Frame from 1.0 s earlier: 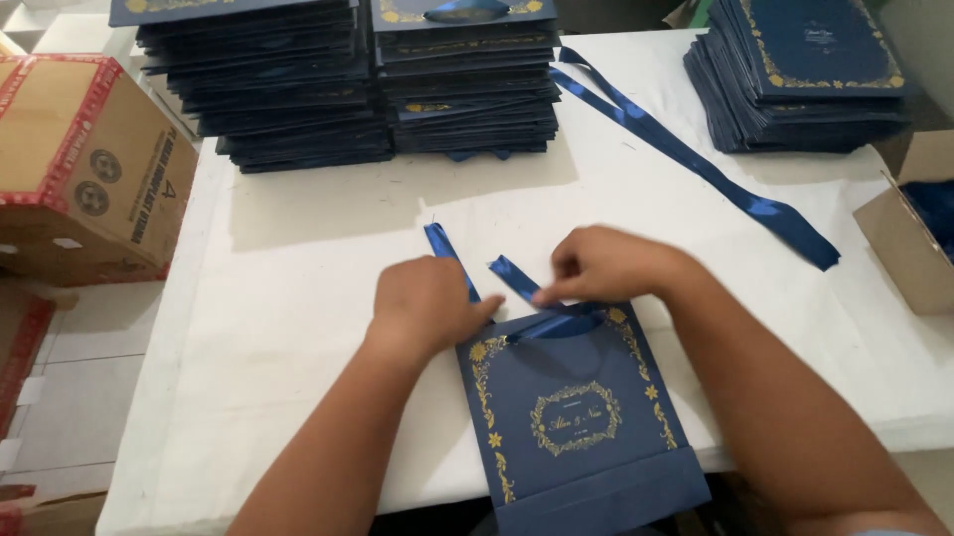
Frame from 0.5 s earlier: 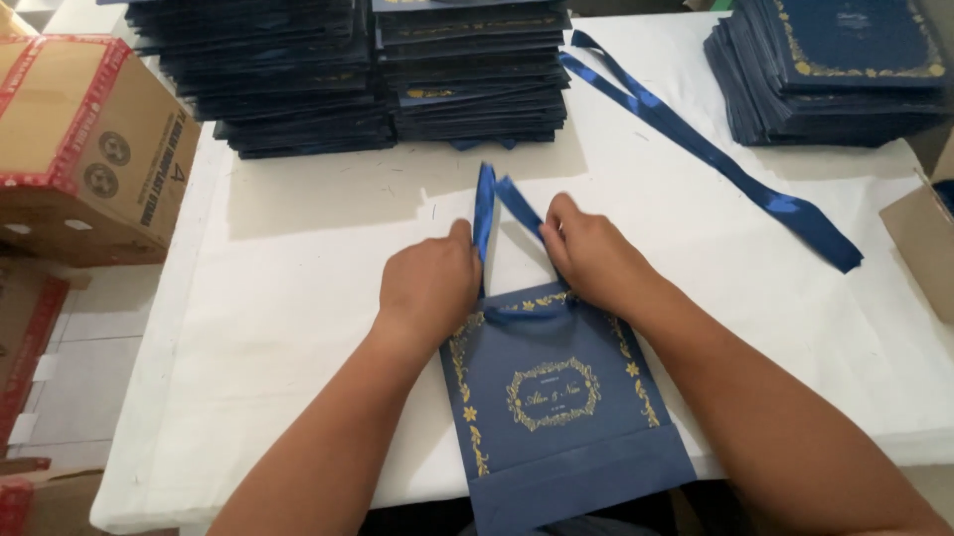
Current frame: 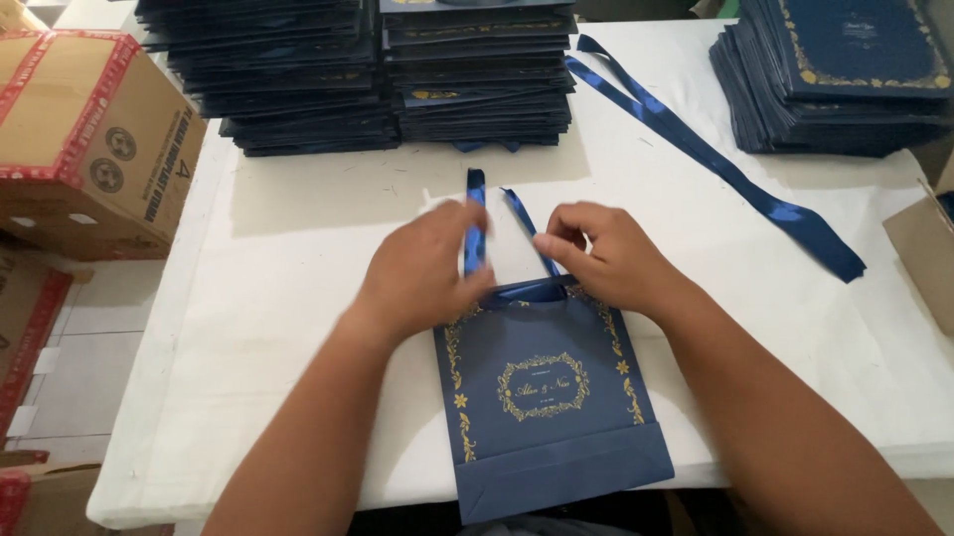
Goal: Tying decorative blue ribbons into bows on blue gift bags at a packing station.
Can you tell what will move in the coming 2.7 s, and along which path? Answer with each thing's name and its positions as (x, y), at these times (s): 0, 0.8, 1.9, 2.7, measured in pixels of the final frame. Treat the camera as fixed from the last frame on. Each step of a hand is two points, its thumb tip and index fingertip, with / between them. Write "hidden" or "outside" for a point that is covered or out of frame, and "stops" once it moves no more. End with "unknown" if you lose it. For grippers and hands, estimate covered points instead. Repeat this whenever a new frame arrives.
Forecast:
blue satin handle ribbon: (514, 256) (510, 252) (510, 247) (505, 225)
left hand: (497, 259)/(483, 234) (484, 247)/(436, 271) (485, 231)/(456, 240) (487, 178)/(458, 127)
right hand: (538, 234)/(552, 253) (544, 252)/(579, 265) (529, 227)/(549, 231) (508, 183)/(515, 157)

